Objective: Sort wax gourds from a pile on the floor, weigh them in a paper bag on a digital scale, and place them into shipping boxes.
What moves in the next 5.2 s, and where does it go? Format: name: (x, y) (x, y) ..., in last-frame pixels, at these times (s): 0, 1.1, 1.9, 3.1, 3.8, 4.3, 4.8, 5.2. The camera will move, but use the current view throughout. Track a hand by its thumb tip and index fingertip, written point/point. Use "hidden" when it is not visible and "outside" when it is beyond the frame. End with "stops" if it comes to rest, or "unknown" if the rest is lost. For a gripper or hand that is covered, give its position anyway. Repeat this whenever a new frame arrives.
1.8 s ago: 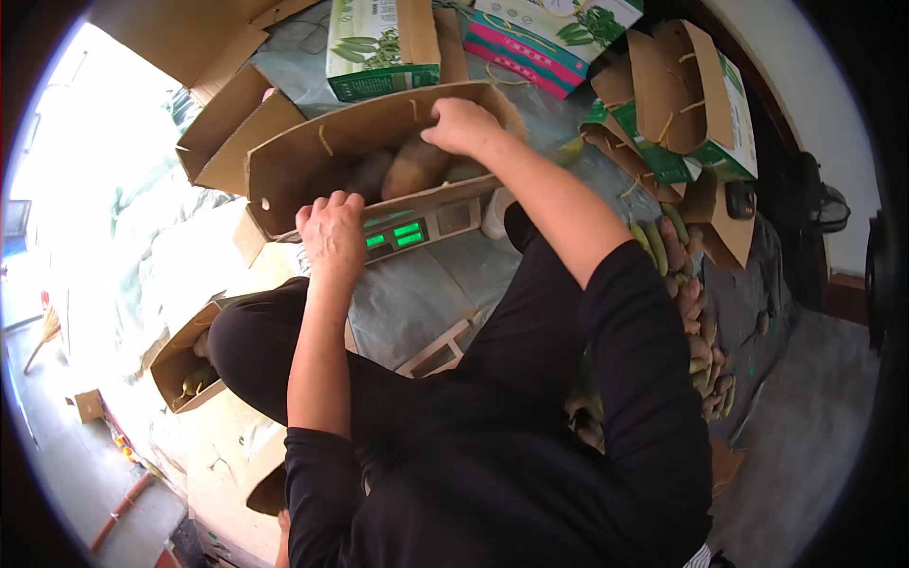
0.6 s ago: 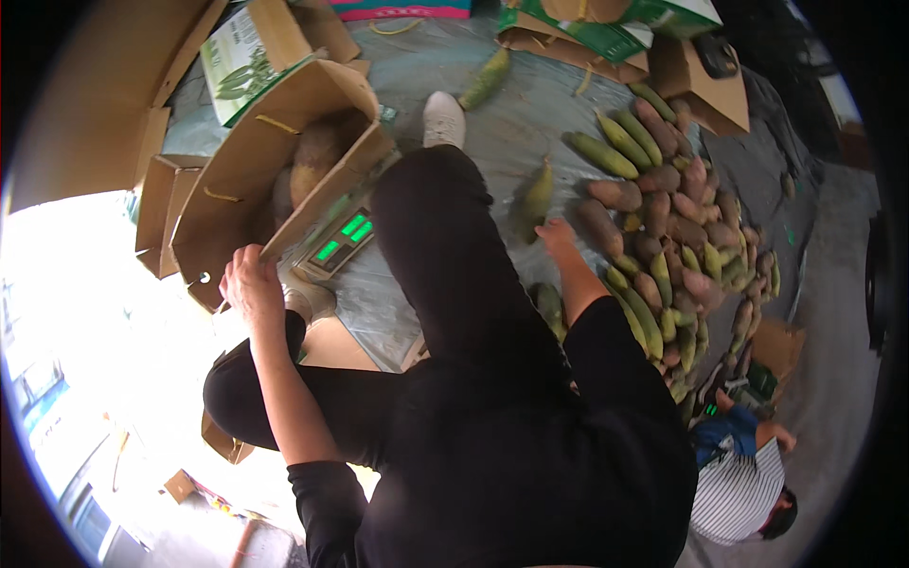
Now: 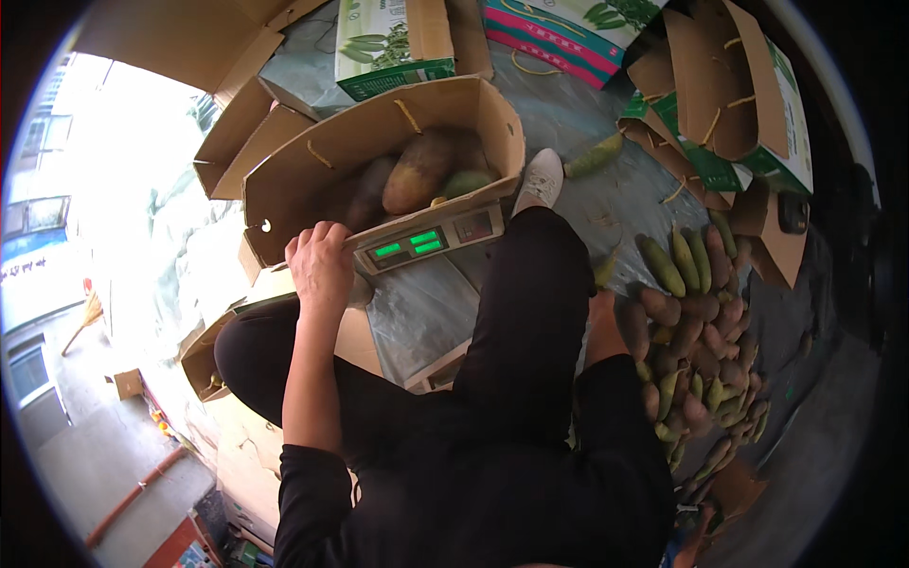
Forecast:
green gourd: (602, 273) (511, 77) (336, 191) stops
brown gourd: (633, 327) (633, 327) (633, 327) (626, 344) (625, 325) (609, 164) (342, 173) (351, 188)
right hand: (591, 284)/(596, 288) (487, 118)/(495, 70) (552, 151)/(547, 135) (610, 355)/(638, 356) (614, 336)/(629, 333) (614, 208)/(639, 150) (386, 182)/(356, 129) (383, 145)/(372, 102)

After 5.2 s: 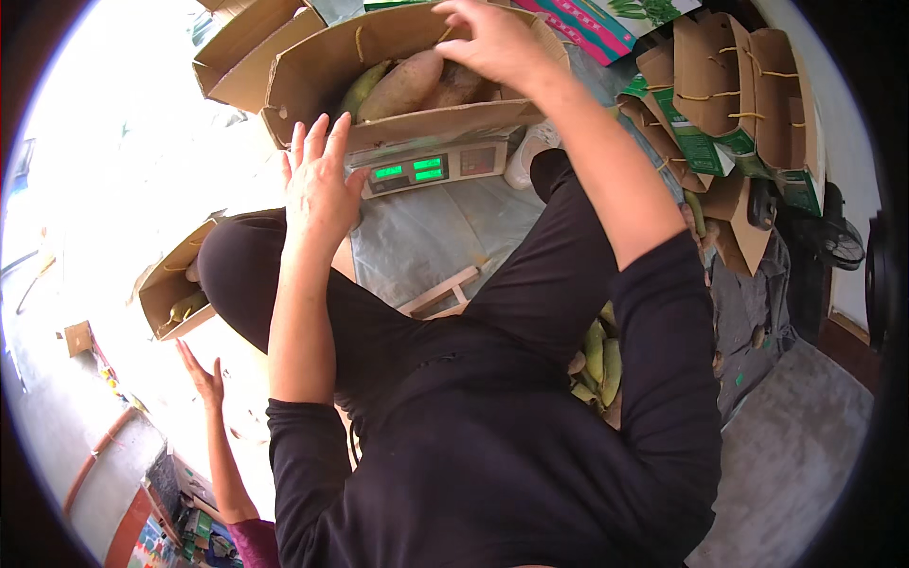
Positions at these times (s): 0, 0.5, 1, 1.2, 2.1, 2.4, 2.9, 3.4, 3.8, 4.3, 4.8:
brown cardboard bag with yellow handles: (409, 82) (409, 82) (409, 82) (409, 82) (409, 82) (422, 74) (427, 76) (431, 72) (398, 62) (198, 112) (220, 331)
left hand: (357, 170)/(346, 116) (354, 153)/(345, 104) (353, 152)/(342, 104) (353, 154)/(342, 106) (276, 108)/(243, 76) (289, 103)/(272, 86) (296, 105)/(298, 105) (288, 99)/(288, 115) (250, 104)/(253, 119) (148, 205)/(157, 215) (206, 375)/(214, 378)
right hand: (451, 46)/(449, 8) (581, 49)/(583, 36) (581, 51)/(583, 40) (578, 54)/(582, 43) (553, 63)/(561, 49) (552, 66)/(559, 54) (549, 75)/(549, 63) (559, 76)/(549, 70) (540, 62)/(530, 48) (365, 27)/(360, 2) (263, 269)/(266, 253)

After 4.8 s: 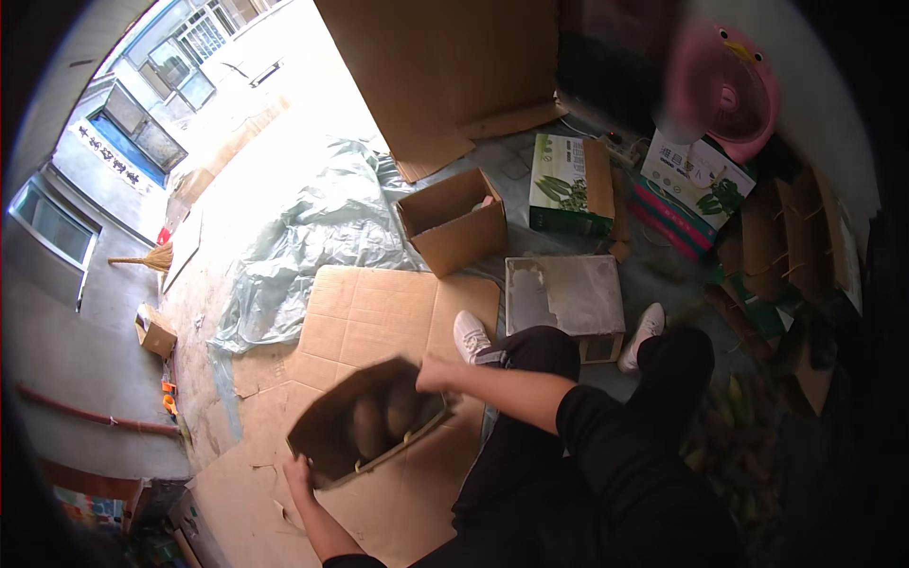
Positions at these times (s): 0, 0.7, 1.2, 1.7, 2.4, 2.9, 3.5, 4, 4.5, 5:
brown cardboard bag with yellow handles: (369, 422) (425, 497) (425, 497) (425, 497) (425, 497) (425, 497) hidden hidden hidden hidden
brown cardboard bag with yellow handles: hidden (752, 496) (752, 496) (752, 496) (722, 476) (753, 380) (660, 280) (571, 282) (588, 277) (576, 277)
left hand: (303, 455)/(309, 461) (373, 388)/(363, 378) (459, 414)/(453, 409) (431, 453)/(434, 451) (430, 516)/(430, 508) (433, 395)/(430, 380) (581, 341)/(611, 304) (517, 318)/(522, 317) (529, 305)/(534, 292) (529, 311)/(534, 296)
right hand: (422, 391)/(424, 381) (463, 331)/(450, 318) (659, 304)/(651, 290) (748, 337)/(761, 315) (756, 469)/(766, 459) (792, 366)/(800, 343) (646, 219)/(623, 205) (673, 271)/(668, 256) (697, 358)/(695, 350) (611, 416)/(611, 411)

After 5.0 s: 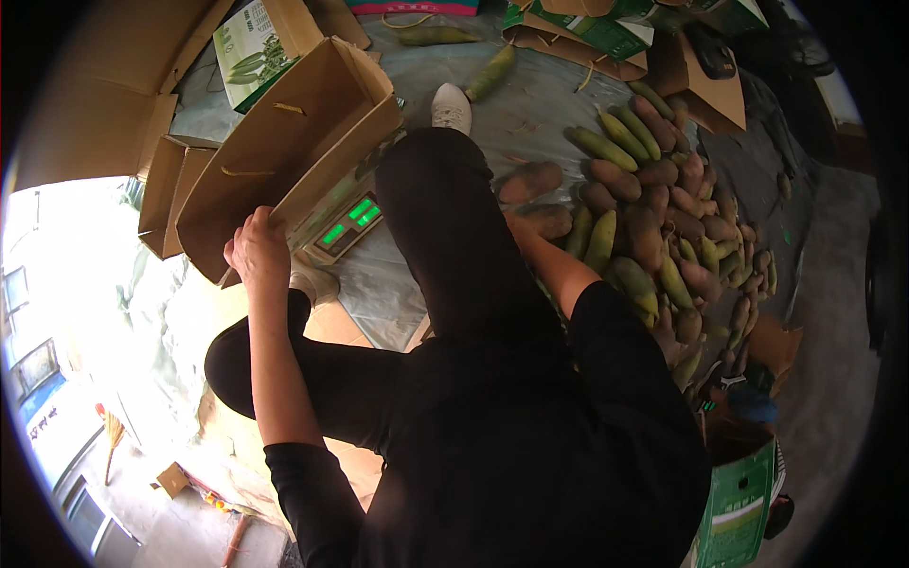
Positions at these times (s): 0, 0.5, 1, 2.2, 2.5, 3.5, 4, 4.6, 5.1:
left hand: (276, 230)/(269, 211) (286, 217)/(280, 206) (291, 212)/(289, 206) (289, 215)/(288, 211) (284, 213)/(279, 209) (276, 220)/(270, 209) (284, 218)/(277, 206) (291, 211)/(288, 205) (292, 212)/(287, 209)
right hand: (487, 228)/(484, 222) (507, 242)/(502, 227) (537, 223)/(535, 203) (306, 130)/(299, 112) (398, 33)/(394, 16) (537, 274)/(539, 265) (544, 276)/(544, 272) (548, 284)/(548, 278) (589, 169)/(607, 136)

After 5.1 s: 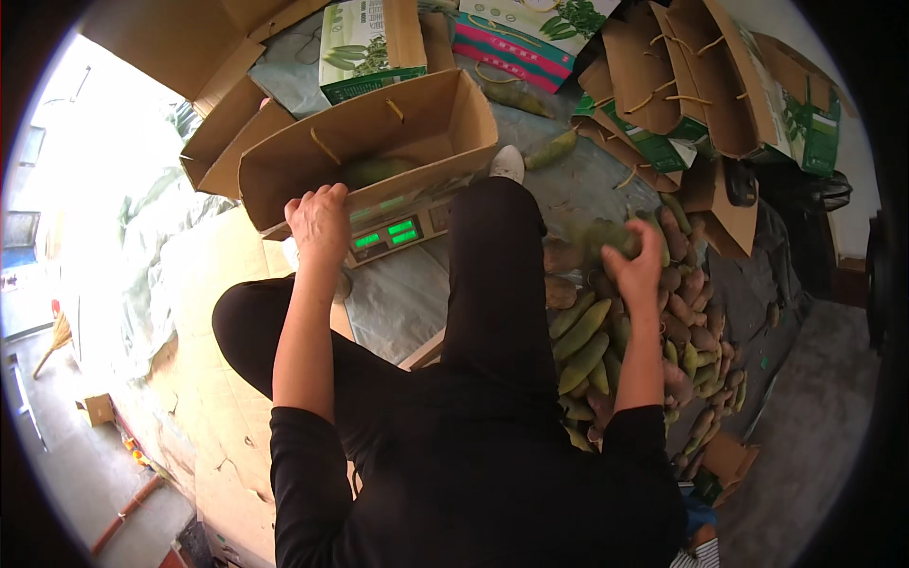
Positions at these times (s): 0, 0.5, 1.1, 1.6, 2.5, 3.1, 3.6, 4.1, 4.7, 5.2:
green gourd: (602, 239) (456, 112) (387, 163) stops
green gourd: (584, 362) (584, 362) (584, 362) (577, 363) (572, 172) (368, 186) stops
right hand: (610, 251)/(633, 227) (484, 120)/(506, 78) (576, 210)/(583, 197) (584, 349)/(600, 355) (569, 218)/(591, 185) (390, 139)/(385, 100) (570, 221)/(575, 211) (532, 286)/(539, 276) (532, 288)/(533, 257) (554, 267)/(565, 247)

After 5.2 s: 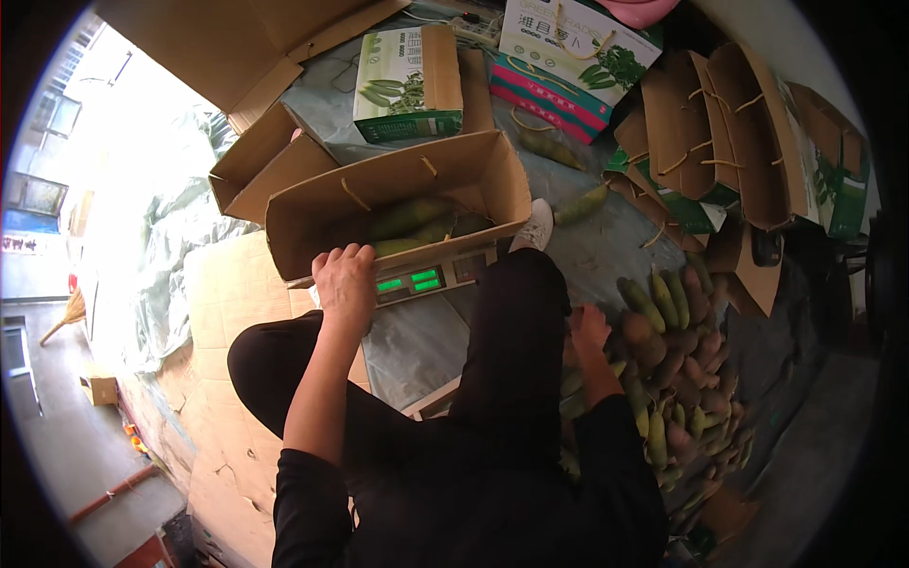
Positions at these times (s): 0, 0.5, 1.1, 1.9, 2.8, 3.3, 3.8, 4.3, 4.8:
reddish-brown gourd: (585, 318) (614, 237) (460, 180) (452, 197) stops
brown gourd: (576, 358) (576, 358) (576, 358) (576, 358) (575, 352) (594, 354) (596, 278) (440, 187) (378, 219)
left hand: (371, 265)/(368, 261) (371, 261)/(372, 261) (370, 259)/(372, 259) (367, 256)/(365, 245) (307, 262)/(280, 195) (320, 265)/(292, 194) (319, 274)/(285, 213) (321, 276)/(288, 216) (317, 262)/(288, 209)
right hand: (574, 326)/(587, 307) (616, 256)/(650, 230) (461, 202)/(460, 158) (578, 312)/(580, 305) (540, 356)/(538, 353) (567, 350)/(568, 334) (607, 292)/(625, 275) (483, 188)/(502, 151) (439, 188)/(443, 180)

